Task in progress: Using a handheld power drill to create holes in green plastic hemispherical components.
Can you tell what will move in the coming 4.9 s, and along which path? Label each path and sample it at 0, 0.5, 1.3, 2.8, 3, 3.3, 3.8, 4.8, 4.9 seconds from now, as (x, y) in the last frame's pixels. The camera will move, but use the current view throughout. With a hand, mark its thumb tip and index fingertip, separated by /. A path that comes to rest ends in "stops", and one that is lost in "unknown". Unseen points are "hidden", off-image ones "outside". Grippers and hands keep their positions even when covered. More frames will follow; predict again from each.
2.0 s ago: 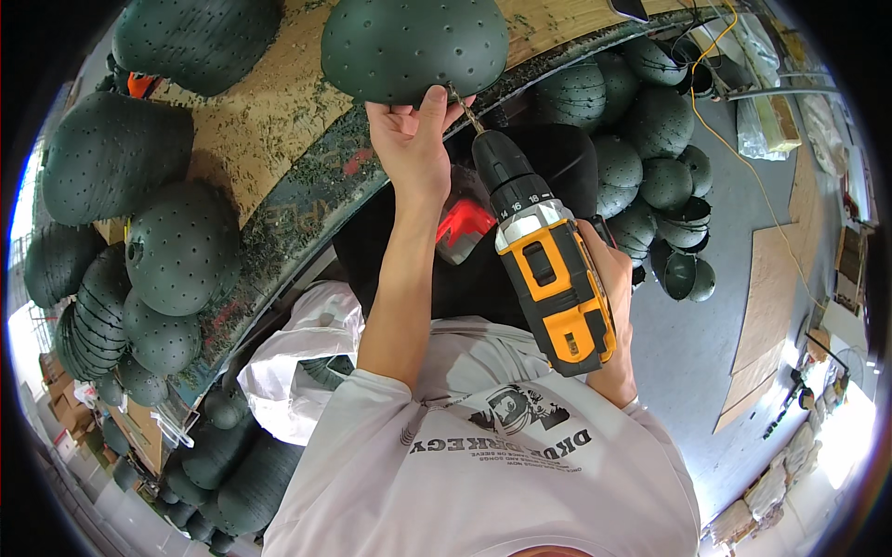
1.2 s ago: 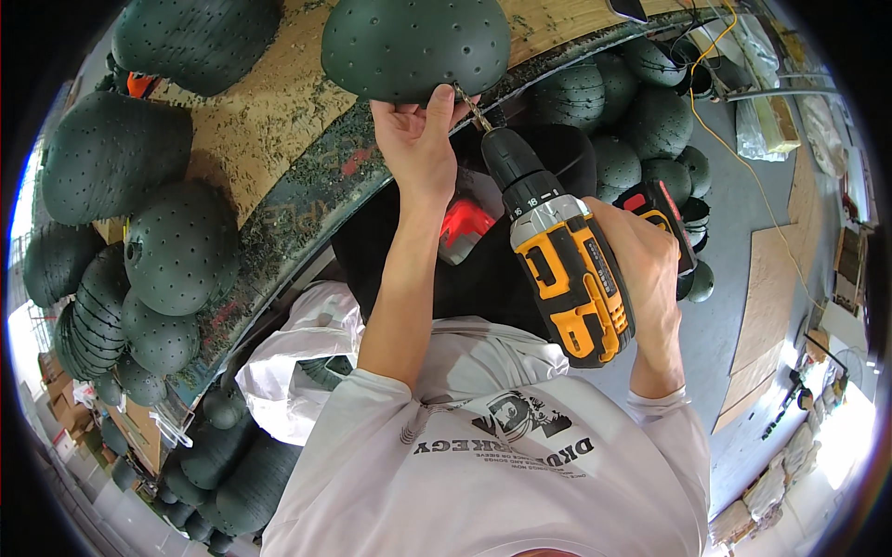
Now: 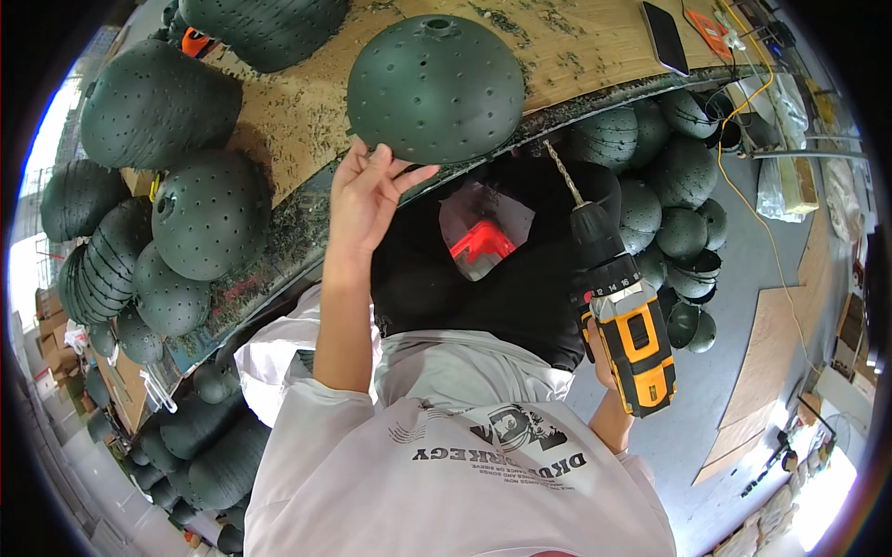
yellow and black cordless drill: (624, 316) (597, 307) (611, 238) (556, 101) (541, 105) (507, 96) (669, 194) (628, 288) (622, 287)
green perforated plastic dome: (435, 91) (403, 90) (383, 89) (368, 88) (371, 86) (370, 83) (377, 86) (390, 81) (394, 82)
left hand: (380, 145)/(388, 126) (333, 132)/(346, 129) (421, 98)/(355, 38) (425, 109)/(350, 41) (425, 111)/(343, 44) (422, 111)/(332, 49) (421, 113)/(334, 54) (386, 79)/(351, 43) (403, 85)/(359, 44)
right hand: (580, 308)/(595, 286) (572, 317)/(581, 293) (582, 265)/(580, 235) (543, 138)/(558, 83) (537, 139)/(544, 80) (525, 143)/(521, 78) (643, 251)/(642, 166) (602, 301)/(600, 268) (601, 303)/(598, 271)

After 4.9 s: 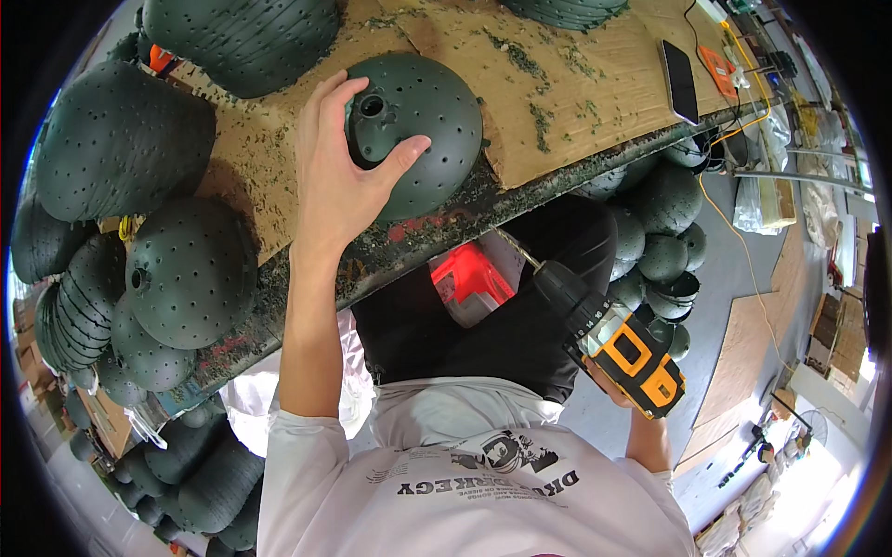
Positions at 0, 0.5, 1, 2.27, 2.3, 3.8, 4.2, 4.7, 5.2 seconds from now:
yellow and black cordless drill: (616, 343) (574, 308) (541, 289) (537, 292) (538, 291) (517, 271) (515, 267) (521, 275) (524, 263)
left hand: (415, 140)/(363, 82) (414, 132)/(364, 77) (368, 107)/(363, 68) (359, 107)/(359, 71) unknown
right hand: (594, 355)/(595, 330) (551, 325)/(545, 307) (521, 313)/(516, 299) (522, 307)/(509, 299) (524, 306)/(510, 297) (495, 296)/(499, 283) (493, 291)/(497, 281) (502, 289)/(507, 274) (501, 284)/(501, 276)

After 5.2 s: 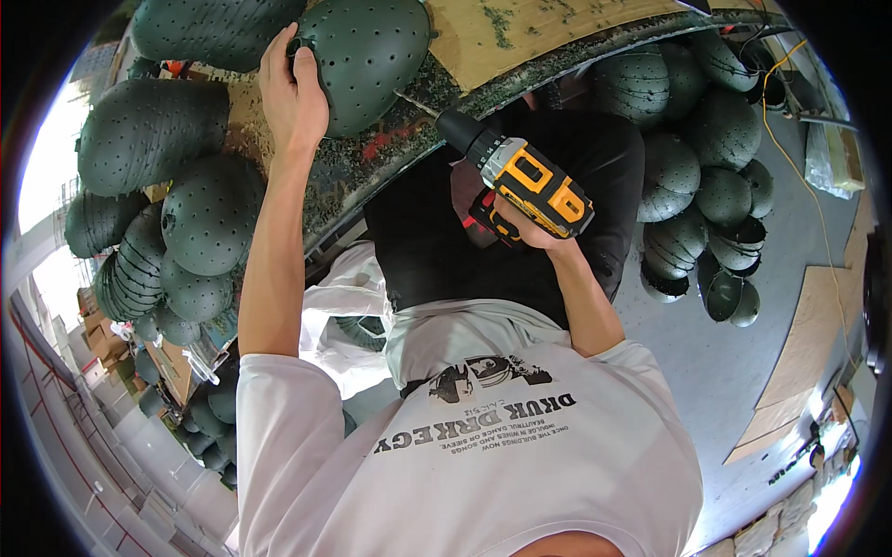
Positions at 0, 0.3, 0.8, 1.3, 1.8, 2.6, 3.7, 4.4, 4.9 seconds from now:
yellow and black cordless drill: (524, 175) (525, 177) (527, 182) (525, 185) (503, 182) (601, 235) (651, 213) stops
green perforated plastic dome: (360, 62) (361, 63) (362, 63) (363, 66) (369, 71) (368, 65) (318, 49) (312, 54) (319, 51)
right hand: (502, 200)/(498, 190) (499, 203)/(495, 187) (497, 209)/(494, 194) (498, 207)/(499, 187) (484, 199)/(480, 179) (553, 243)/(563, 215) (630, 224)/(627, 195) (627, 222)/(623, 190) unknown

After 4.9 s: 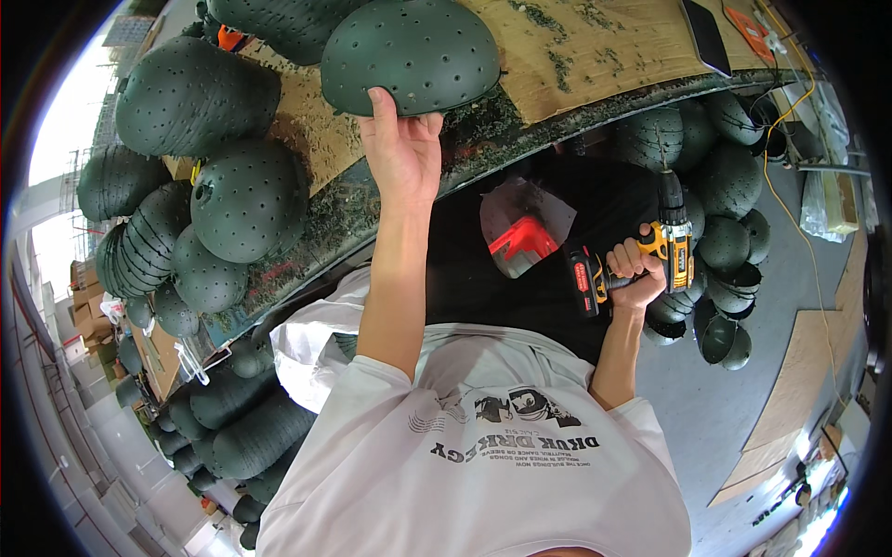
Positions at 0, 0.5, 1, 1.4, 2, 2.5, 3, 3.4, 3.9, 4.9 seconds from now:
yellow and black cordless drill: (665, 246) (664, 245) (663, 243) (664, 245) (664, 246) (663, 244) (637, 254) (545, 286) (536, 287) (500, 262)
green perforated plastic dome: (410, 56) (415, 59) (418, 55) (414, 74) (398, 92) (395, 98) (405, 110) (402, 118) (403, 121) (407, 129)
left hand: (371, 89)/(380, 71) (392, 83)/(404, 62) (396, 74)/(409, 61) (402, 109)/(393, 102) (377, 151)/(369, 136) (337, 151)/(338, 136) (360, 167)/(354, 163) (311, 107)/(324, 108) (418, 57)/(399, 47) (427, 63)/(407, 53)

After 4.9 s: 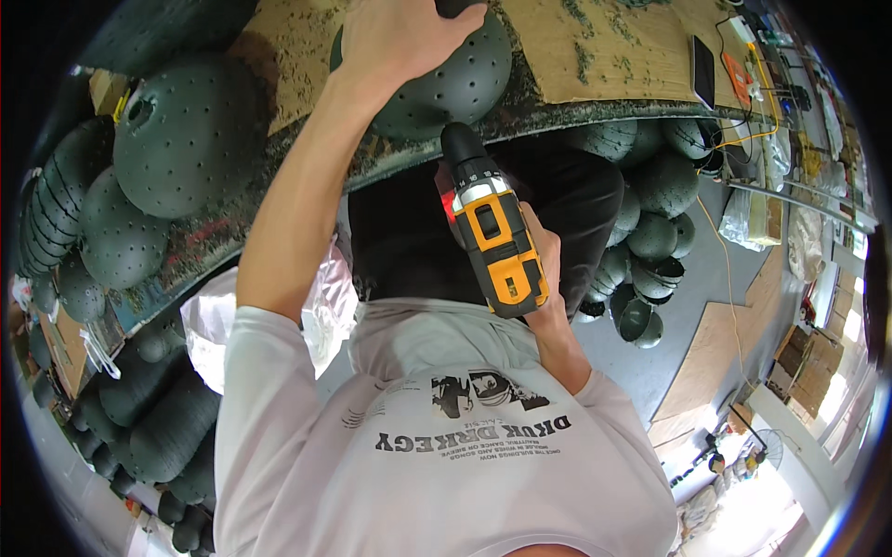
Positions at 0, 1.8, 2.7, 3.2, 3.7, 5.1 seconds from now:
yellow and black cordless drill: (492, 226) hidden (552, 282) (549, 282) (556, 294) (542, 245)
green perforated plastic dome: (425, 63) (423, 13) outside outside (449, 22) (416, 21)
left hand: (476, 2)/outside (390, 47)/(380, 29) outside (369, 1)/outside (325, 39)/(368, 18) outside

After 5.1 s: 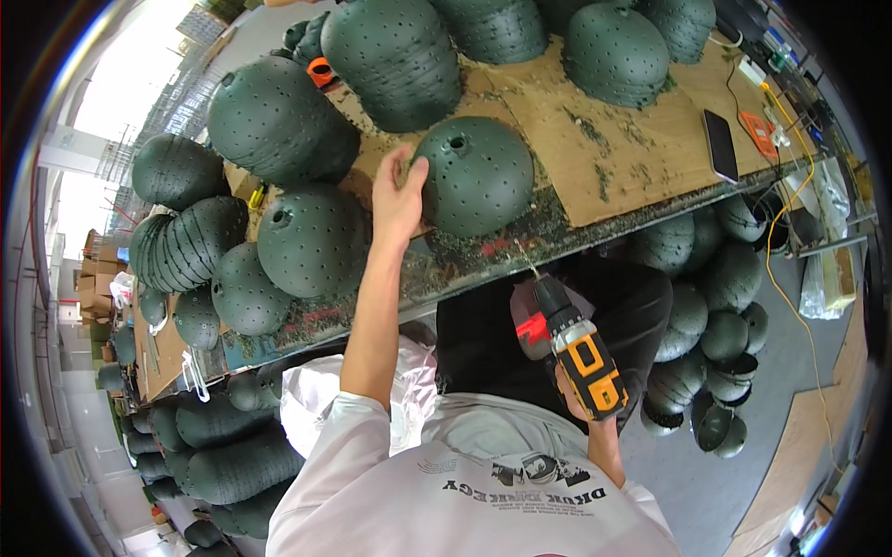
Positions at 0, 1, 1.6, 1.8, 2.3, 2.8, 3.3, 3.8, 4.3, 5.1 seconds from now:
yellow and black cordless drill: (581, 354) (556, 324) (552, 330) (550, 332) (547, 335) (543, 338) (538, 341) (533, 345) (528, 345) (526, 330)
left hand: (421, 156)/(408, 145) (486, 138)/(468, 113) (494, 150)/(482, 127) (492, 153)/(480, 130) (492, 152)/(481, 128) (491, 152)/(479, 127) (491, 147)/(481, 125) stops
right hand: (561, 364)/(567, 348) (534, 347)/(547, 321) (538, 340)/(547, 313) (537, 344)/(543, 320) (533, 345)/(541, 325) (529, 350)/(539, 331) (525, 347)/(536, 334) (522, 350)/(535, 336) (522, 348)/(536, 338) (523, 343)/(541, 323)

